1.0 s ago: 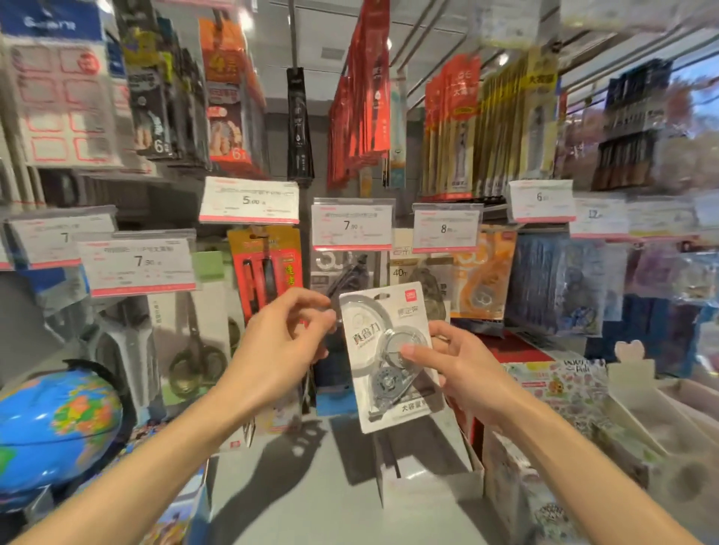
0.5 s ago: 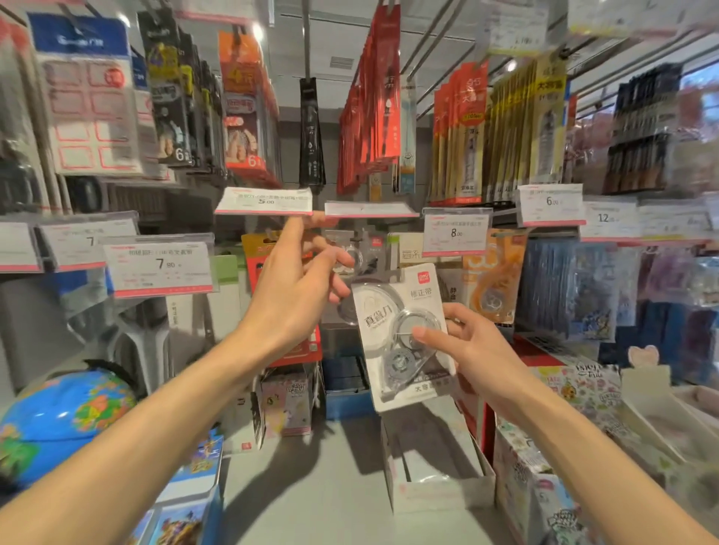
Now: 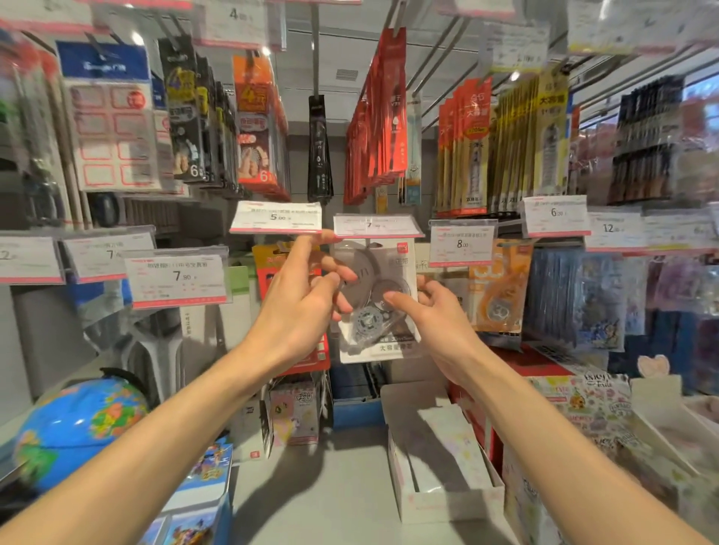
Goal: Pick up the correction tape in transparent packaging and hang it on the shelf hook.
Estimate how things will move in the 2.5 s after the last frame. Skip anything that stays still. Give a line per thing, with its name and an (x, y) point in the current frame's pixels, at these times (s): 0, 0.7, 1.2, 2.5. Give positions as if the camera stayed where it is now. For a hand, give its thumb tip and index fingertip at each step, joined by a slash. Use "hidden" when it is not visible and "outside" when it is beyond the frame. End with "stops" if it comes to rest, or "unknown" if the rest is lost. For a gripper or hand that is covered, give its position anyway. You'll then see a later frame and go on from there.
white 7.90 price tag: (377, 226) (373, 241) stops
left hand: (328, 272)/(340, 239) (349, 308)/(331, 271) (350, 310)/(338, 267) (364, 333)/(349, 301)
right hand: (384, 296)/(394, 286) (379, 291)/(386, 279) (374, 320)/(392, 275) (399, 327)/(416, 279)

